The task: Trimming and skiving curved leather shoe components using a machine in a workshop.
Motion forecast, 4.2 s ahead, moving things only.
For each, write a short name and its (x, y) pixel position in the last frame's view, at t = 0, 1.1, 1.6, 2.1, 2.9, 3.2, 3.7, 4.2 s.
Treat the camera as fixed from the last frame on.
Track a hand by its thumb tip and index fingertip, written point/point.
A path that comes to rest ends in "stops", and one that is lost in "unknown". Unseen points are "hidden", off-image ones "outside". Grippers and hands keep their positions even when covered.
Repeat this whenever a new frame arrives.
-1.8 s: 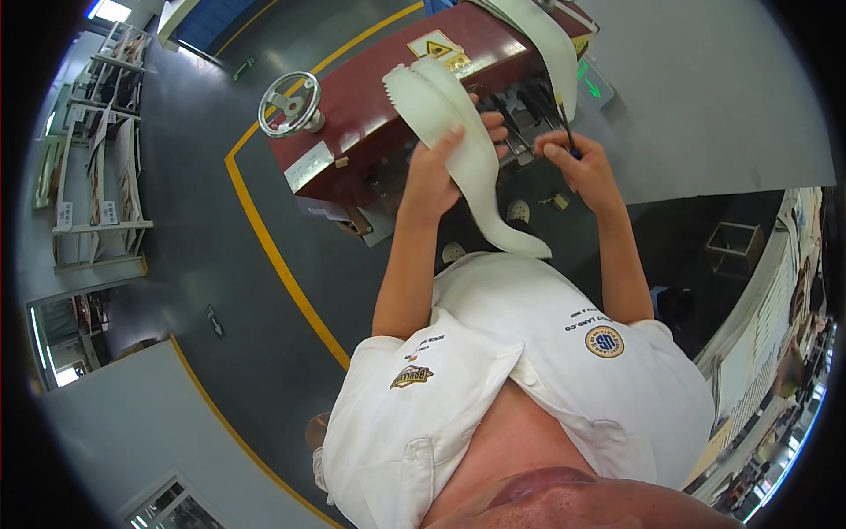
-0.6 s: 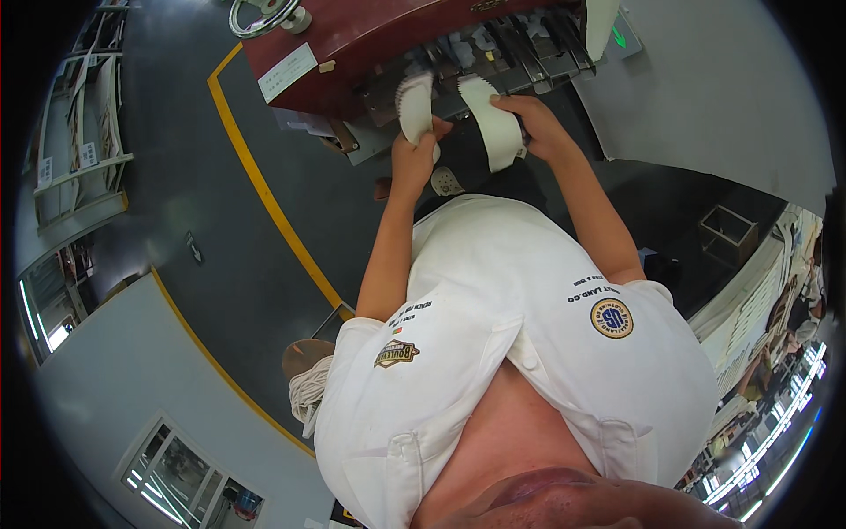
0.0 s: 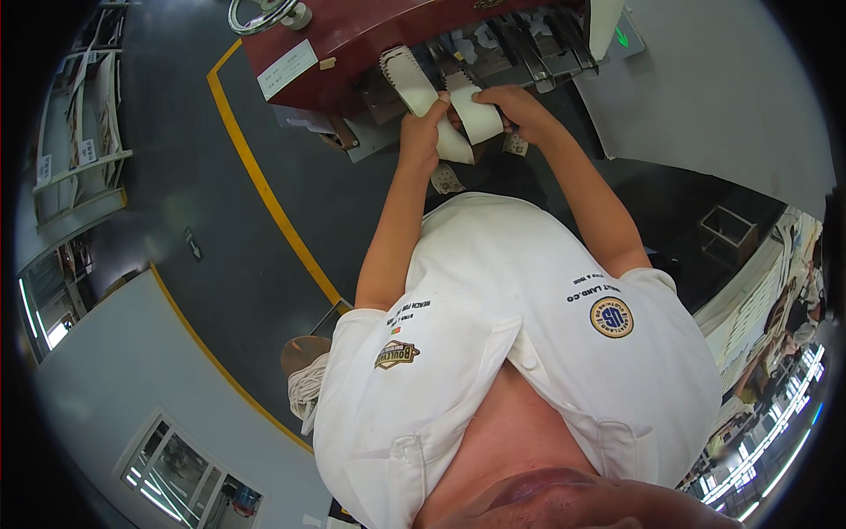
bunch of white serrated leather strips: (420, 98) (428, 88) (432, 82) (434, 82) (427, 96) (430, 95) (442, 91) (438, 83)
white serrated leather strip: (477, 115) (468, 114) (470, 111) (467, 110) (465, 92) stops
left hand: (446, 96)/(449, 97) (449, 97)/(450, 104) (452, 89)/(448, 100) (452, 83)/(446, 95) (448, 98)/(448, 103) (453, 101)/(454, 104) (463, 102)/(465, 108) (458, 92)/(464, 99)
right hand: (478, 94)/(476, 104) (462, 87)/(476, 97) (462, 81)/(479, 95) (461, 78)/(478, 91) (482, 70)/(472, 58) (475, 61)/(468, 55) (476, 57)/(470, 54) (473, 62)/(465, 59)

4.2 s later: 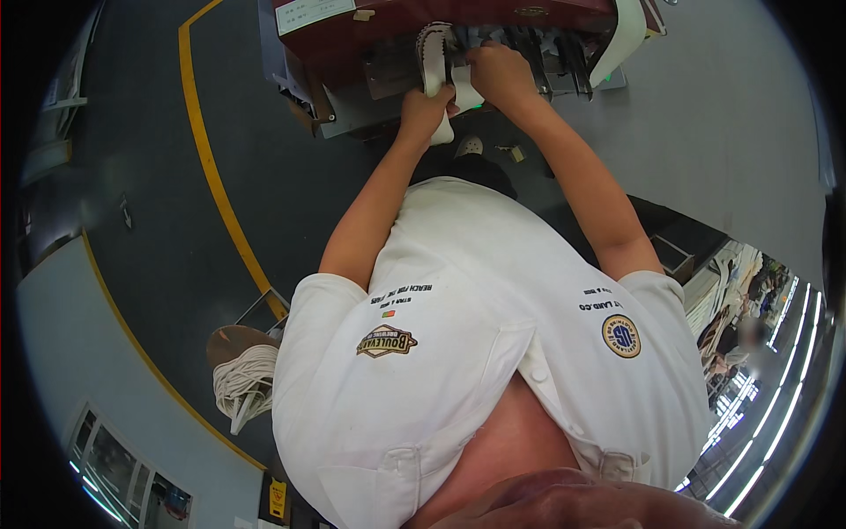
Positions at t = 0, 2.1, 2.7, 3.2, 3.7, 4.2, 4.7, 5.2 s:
thin dark-handled brush: hidden (456, 96) (559, 120) (620, 143) (545, 97) (465, 63) (475, 73) (468, 74)
bunch of white serrated leather strips: (434, 74) (425, 126) (411, 108) (293, 144) (417, 94) (423, 84) stops
white serrated leather strip: hidden (441, 125) (447, 134) (596, 179) (476, 119) (459, 100) (462, 106) (459, 110)
left hand: (452, 88)/(454, 96) (433, 129)/(455, 148) (423, 139)/(436, 124) (280, 125)/(292, 101) (437, 103)/(442, 105) (447, 97)/(441, 104) stops
right hand: (478, 62)/(469, 58) (442, 129)/(444, 114) (449, 138)/(443, 136) (599, 163)/(592, 157) (472, 90)/(468, 105) (452, 76)/(460, 89) (461, 87)/(463, 101) (454, 85)/(462, 98)

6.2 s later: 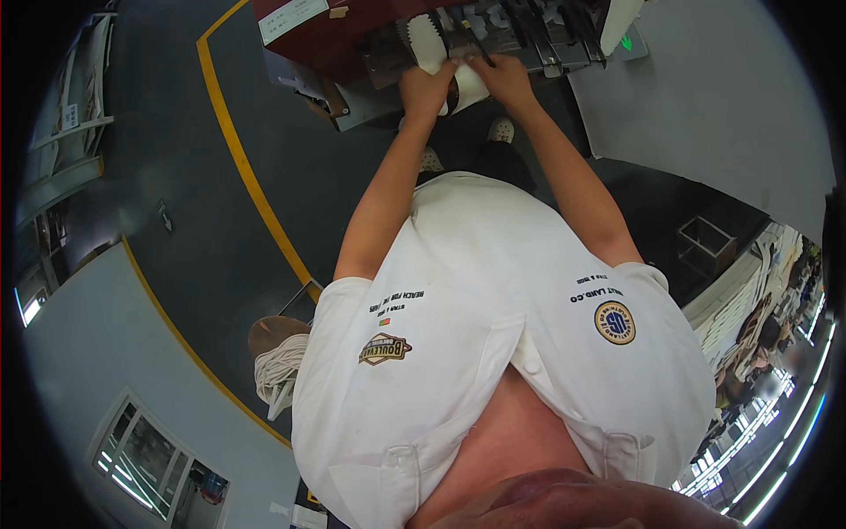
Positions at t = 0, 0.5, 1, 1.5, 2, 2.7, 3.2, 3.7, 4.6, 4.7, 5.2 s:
thin dark-handled brush: (478, 45) (481, 35) hidden hidden hidden (471, 74) (500, 107) (621, 107) (487, 54) (492, 63) (485, 61)
bunch of white serrated leather strips: (430, 53) (427, 74) (441, 76) (452, 79) (441, 74) (446, 112) (408, 119) (311, 162) (439, 101) (443, 104) (443, 71)
white serrated leather strip: (469, 86) (471, 76) (469, 69) (470, 68) (469, 78) (473, 62) (473, 62) (473, 62) hidden hidden hidden
white serrated leather strip: hidden hidden hidden hidden hidden (455, 102) (476, 128) (603, 138) (474, 92) stops
left hand: (455, 60)/(449, 72) (449, 82)/(449, 85) (464, 88)/(464, 91) (473, 94)/(471, 98) (467, 87)/(467, 88) (463, 118)/(473, 107) (387, 93)/(407, 94) (297, 134)/(308, 133) (451, 62)/(454, 70) (452, 63)/(454, 71) (463, 77)/(457, 87)
right hand: (469, 58)/(481, 69) (488, 50)/(485, 35) (492, 40)/(473, 29) (490, 49)/(488, 44) (478, 38)/(474, 33) (460, 100)/(460, 93) (491, 128)/(487, 127) (600, 117)/(588, 118) (481, 64)/(483, 81) (482, 75)/(484, 89) (475, 69)/(482, 82)

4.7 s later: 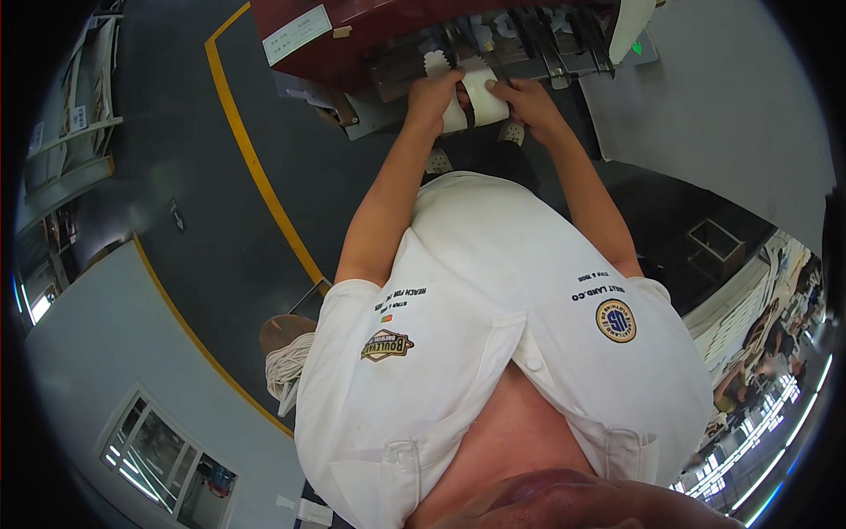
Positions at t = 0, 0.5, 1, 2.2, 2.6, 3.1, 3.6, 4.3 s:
thin dark-handled brush: (500, 71) (493, 68) (492, 49) (499, 50) hidden hidden hidden (503, 110)
bunch of white serrated leather strips: (451, 112) (451, 79) (450, 62) (458, 60) (452, 70) (455, 73) (446, 74) (472, 124)
white serrated leather strip: (485, 99) (484, 98) (485, 97) (483, 88) (483, 78) (489, 80) (482, 80) (475, 72)
left hand: (459, 71)/(462, 79) (471, 85)/(465, 94) (466, 72)/(461, 91) (471, 66)/(458, 75) (468, 77)/(461, 80) (469, 79)/(470, 86) (469, 78)/(468, 79) (469, 102)/(476, 97)
right hand: (489, 83)/(492, 97) (483, 77)/(490, 89) (479, 60)/(490, 70) (495, 56)/(502, 53) (499, 43)/(489, 37) (504, 49)/(497, 46) (493, 41)/(483, 37) (484, 123)/(487, 122)

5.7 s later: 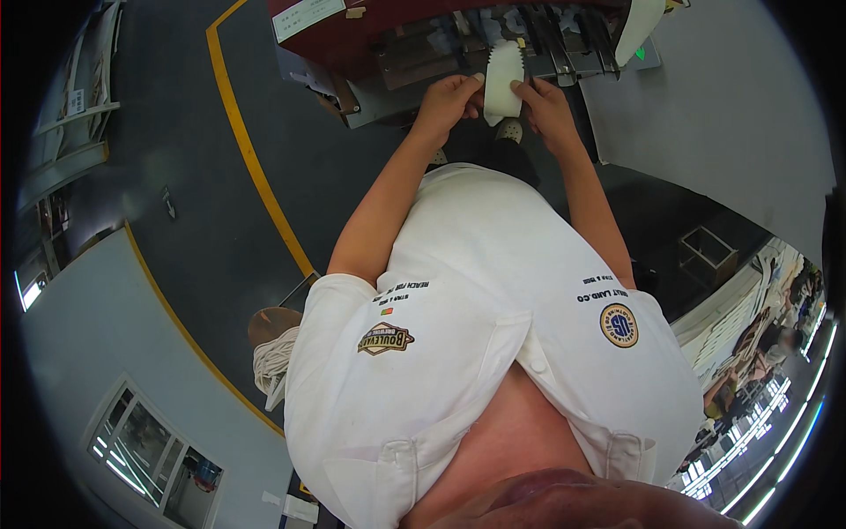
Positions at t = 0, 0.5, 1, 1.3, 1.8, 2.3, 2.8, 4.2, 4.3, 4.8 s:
thin dark-handled brush: (526, 66) (511, 57) (499, 49) (504, 48) (496, 54) (498, 54) (533, 74) (669, 1) outside (639, 21)
bunch of white serrated leather strips: (502, 87) (499, 96) (490, 90) (489, 92) (487, 92) (485, 88) (487, 78) hidden hidden hidden
bunch of white serrated leather strips: (641, 25) (641, 25) (641, 25) (641, 25) (641, 25) (641, 25) (641, 25) outside hidden hidden
left hand: (481, 79)/(483, 93) (475, 70)/(479, 83) (479, 76)/(474, 89) (478, 65)/(469, 82) (478, 65)/(469, 81) (476, 57)/(468, 74) (472, 72)/(463, 88) (601, 1)/outside outside outside
right hand: (515, 83)/(515, 95) (501, 71)/(499, 82) (487, 61)/(499, 71) (486, 60)/(499, 68) (486, 63)/(499, 77) (488, 61)/(503, 76) (522, 78)/(525, 85) outside outside unknown

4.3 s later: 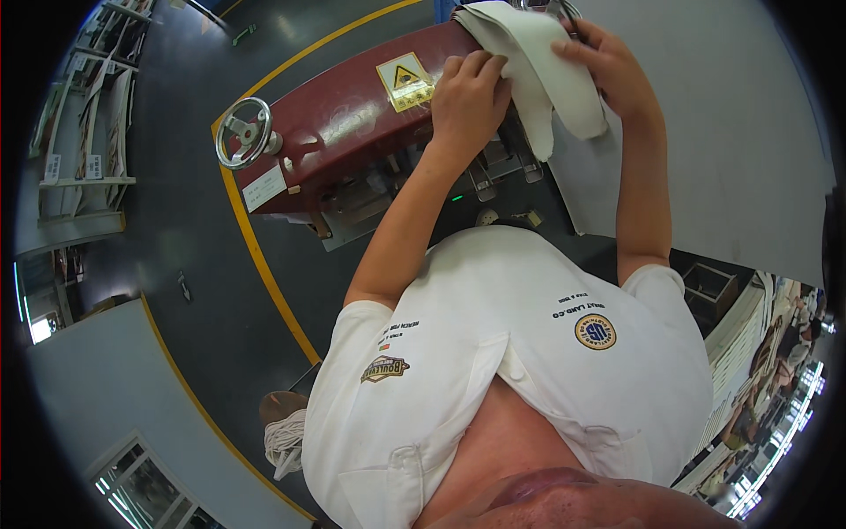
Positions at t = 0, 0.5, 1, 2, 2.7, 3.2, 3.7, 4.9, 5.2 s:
thin dark-handled brush: (571, 22) (540, 121) (508, 205) (456, 204) (445, 227) (468, 198) (588, 205) (436, 184) (431, 165)
bunch of white serrated leather strips: (555, 63) (446, 21) (399, 184) (383, 256) (375, 240) (354, 236) (291, 274) (382, 214) (385, 207)
white serrated leather strip: hidden hidden hidden (426, 223) (418, 253) (445, 223) (563, 230) (433, 212) (426, 207)
left hand: (502, 79)/(496, 62) (486, 69)/(476, 49) (388, 116)/(404, 89) (409, 248)/(428, 227) (410, 249)/(411, 231) (363, 232)/(367, 207) (285, 269)/(287, 249) (401, 210)/(406, 191) (409, 209)/(412, 203)
right hand: (552, 50)/(550, 37) outside (511, 230)/(506, 223) (438, 235)/(431, 229) (437, 257)/(428, 253) (460, 218)/(464, 223) (573, 223)/(570, 222) (432, 196)/(441, 204) (424, 181)/(439, 188)

